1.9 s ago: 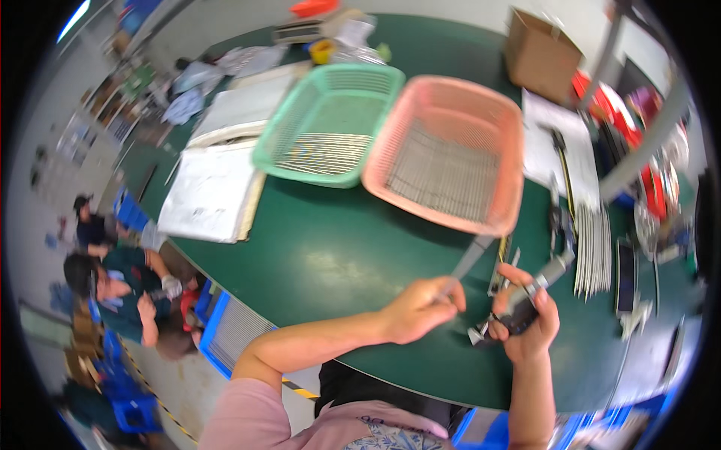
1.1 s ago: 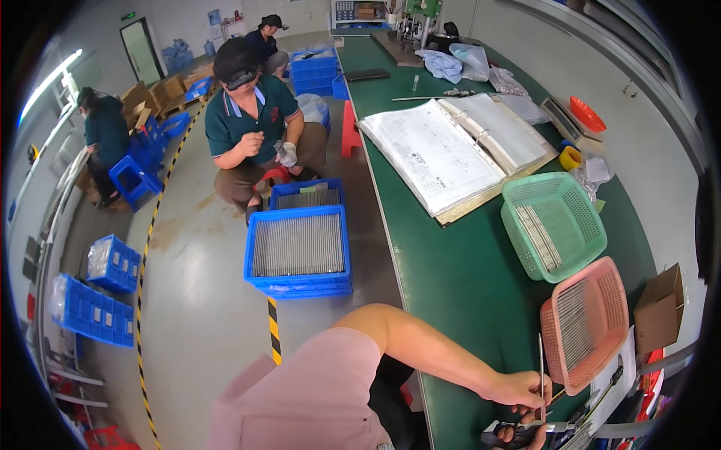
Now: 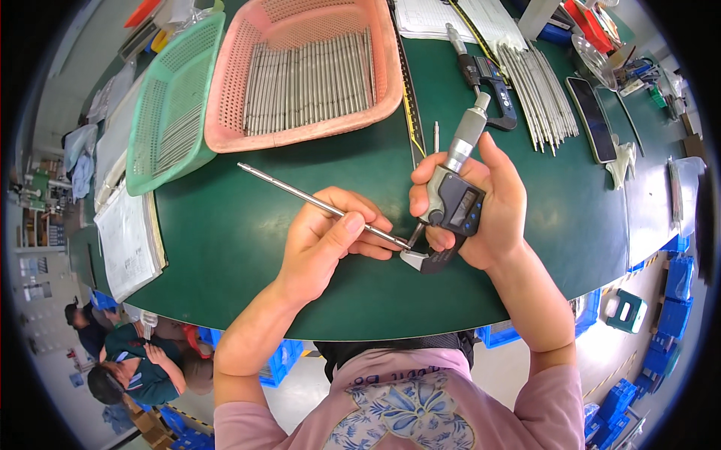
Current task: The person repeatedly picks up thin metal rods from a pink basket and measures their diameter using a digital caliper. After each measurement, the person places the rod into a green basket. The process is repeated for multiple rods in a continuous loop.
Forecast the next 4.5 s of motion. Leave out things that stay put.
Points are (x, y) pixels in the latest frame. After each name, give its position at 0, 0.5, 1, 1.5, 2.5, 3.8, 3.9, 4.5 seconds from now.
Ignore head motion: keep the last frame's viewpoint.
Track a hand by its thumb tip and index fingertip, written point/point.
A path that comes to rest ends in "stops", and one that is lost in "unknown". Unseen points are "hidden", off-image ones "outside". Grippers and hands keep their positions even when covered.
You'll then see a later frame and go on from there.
left hand: (356, 216)/(366, 215) (355, 216)/(367, 212) (365, 229)/(360, 209) unknown

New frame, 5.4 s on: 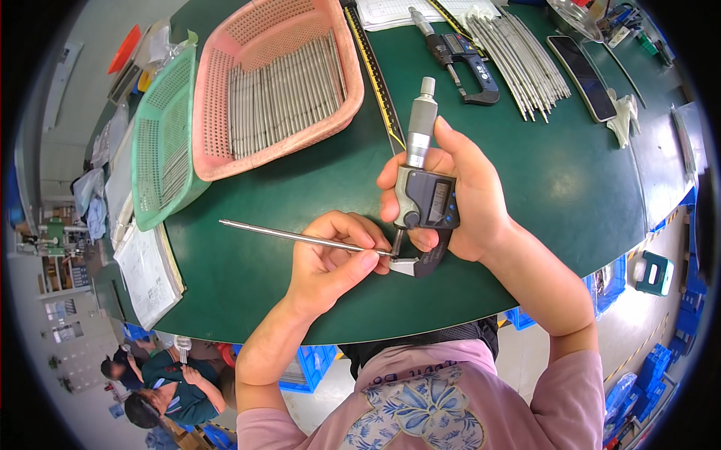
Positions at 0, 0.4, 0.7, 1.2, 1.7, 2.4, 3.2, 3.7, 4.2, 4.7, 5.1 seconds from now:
gray digital micrometer: (424, 193) (425, 196) (429, 193) (437, 188) (428, 187) (400, 203) (403, 204) (425, 192) stops
thin metal rod: (306, 238) (309, 240) (312, 235) (153, 168) hidden hidden hidden hidden hidden hidden hidden
thin metal rod: hidden hidden hidden hidden hidden hidden (260, 98) (292, 225) (302, 230) (304, 233) (309, 237)
left hand: (373, 255)/(366, 243) (376, 261)/(371, 242) (369, 245)/(375, 235) (176, 204)/(181, 187) (176, 188)/(180, 186) (318, 57)/(313, 46) (311, 119)/(316, 114) (321, 220)/(345, 216) (336, 229)/(357, 231) (342, 235)/(360, 238) (363, 256)/(371, 241)
right hand: (442, 119)/(391, 183) (442, 114)/(394, 184) (448, 115)/(398, 181) (461, 117)/(409, 166) (447, 118)/(394, 168) (403, 156)/(362, 195) (404, 169)/(368, 191) (458, 115)/(391, 175) (456, 118)/(397, 176) (456, 117)/(395, 180) (451, 116)/(394, 185)

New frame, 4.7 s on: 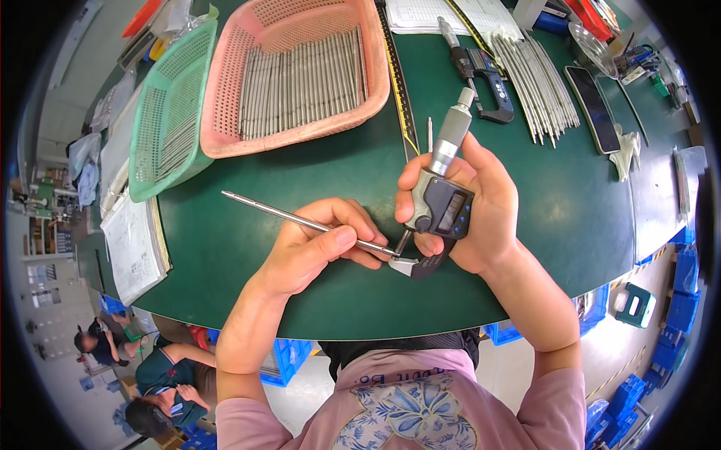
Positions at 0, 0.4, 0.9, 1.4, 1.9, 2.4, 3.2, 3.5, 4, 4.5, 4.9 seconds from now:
thin metal rod: (310, 223) (314, 228) (316, 226) (310, 234) (316, 222) (313, 226) (317, 223) (312, 230) (312, 234) (311, 233) (310, 242)
left hand: (350, 229)/(365, 235) (367, 253)/(376, 239) (379, 251)/(375, 239) (380, 262)/(377, 240) (382, 254)/(375, 240) (382, 252)/(372, 243) (379, 252)/(373, 241) (379, 257)/(371, 244) (381, 264)/(375, 246) (377, 255)/(372, 242) (381, 266)/(373, 244)
right hand: (475, 130)/(409, 181) (473, 128)/(408, 186) (464, 131)/(402, 186) (461, 134)/(403, 193) (466, 132)/(405, 187) (469, 132)/(405, 188) (468, 130)/(404, 188) (459, 133)/(402, 186) stops

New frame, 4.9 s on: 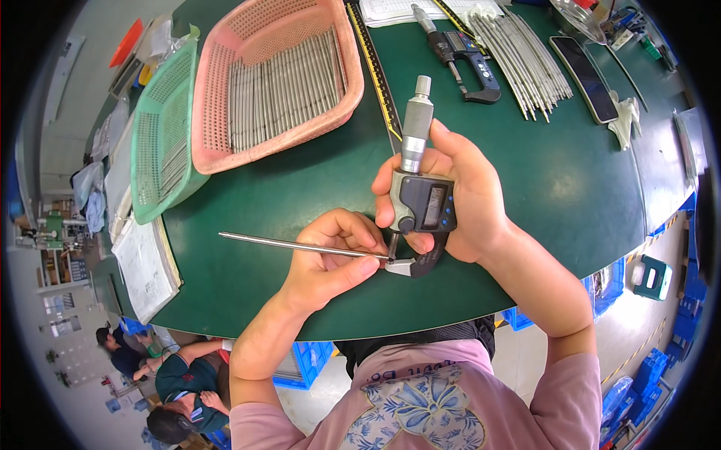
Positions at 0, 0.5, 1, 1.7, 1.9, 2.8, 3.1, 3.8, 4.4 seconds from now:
right hand: (441, 118)/(389, 184) (431, 123)/(390, 191) (436, 118)/(386, 190) (442, 121)/(387, 186) (444, 119)/(388, 187) (448, 130)/(392, 191) (446, 135)/(389, 197) (440, 123)/(382, 189) (437, 123)/(383, 193)

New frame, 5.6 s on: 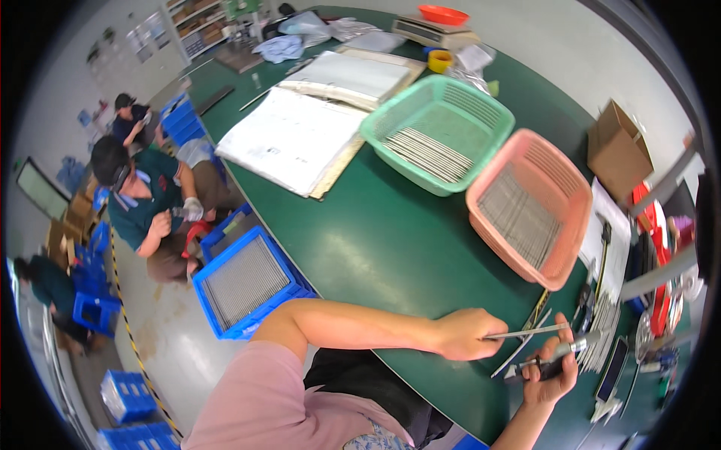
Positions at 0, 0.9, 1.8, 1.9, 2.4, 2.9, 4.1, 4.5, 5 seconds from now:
gray digital micrometer: (552, 362) (527, 351) (538, 347) (544, 349) (539, 351) (539, 350) (538, 352) (542, 351) (535, 349)
thin metal rod: (518, 333) (489, 298) (482, 284) (486, 293) (488, 302) (490, 304) (488, 306) stops
left hand: (496, 346)/(491, 346) (520, 322)/(516, 319) (505, 321)/(502, 318) (504, 327)/(499, 323) (498, 332)/(494, 326) (497, 336)/(496, 330) (495, 340)/(494, 332) (493, 340)/(488, 334) (491, 346)/(492, 335)
right hand: (576, 352)/(560, 321) (545, 346)/(531, 323) (569, 338)/(533, 327) (578, 335)/(539, 327) (574, 334)/(537, 328) (573, 335)/(536, 329) (576, 334)/(535, 330) (578, 335)/(537, 335) (569, 330)/(533, 329)

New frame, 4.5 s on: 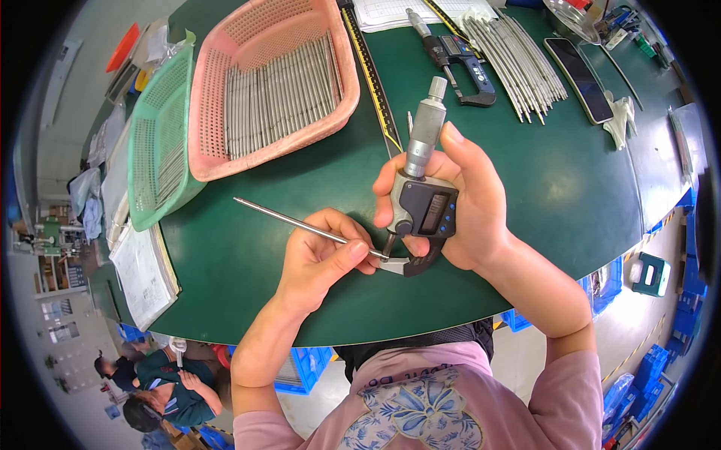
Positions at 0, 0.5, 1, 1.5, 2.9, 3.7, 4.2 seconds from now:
gray digital micrometer: (421, 201) (420, 197) (420, 203) (418, 201) (454, 247) (383, 245) (387, 238)
thin metal rod: (311, 228) (304, 237) (302, 245) (305, 242) (500, 89) hidden hidden
left hand: (361, 244)/(356, 238) (363, 255)/(353, 241) (369, 266)/(361, 246) (374, 262)/(363, 247) (533, 85)/(519, 96) (251, 96)/(248, 85) (244, 66)/(243, 57)
right hand: (454, 120)/(391, 189) (442, 121)/(387, 182) (431, 122)/(389, 189) (440, 121)/(383, 187) (458, 144)/(394, 274) (403, 211)/(349, 229) (422, 208)/(354, 219)

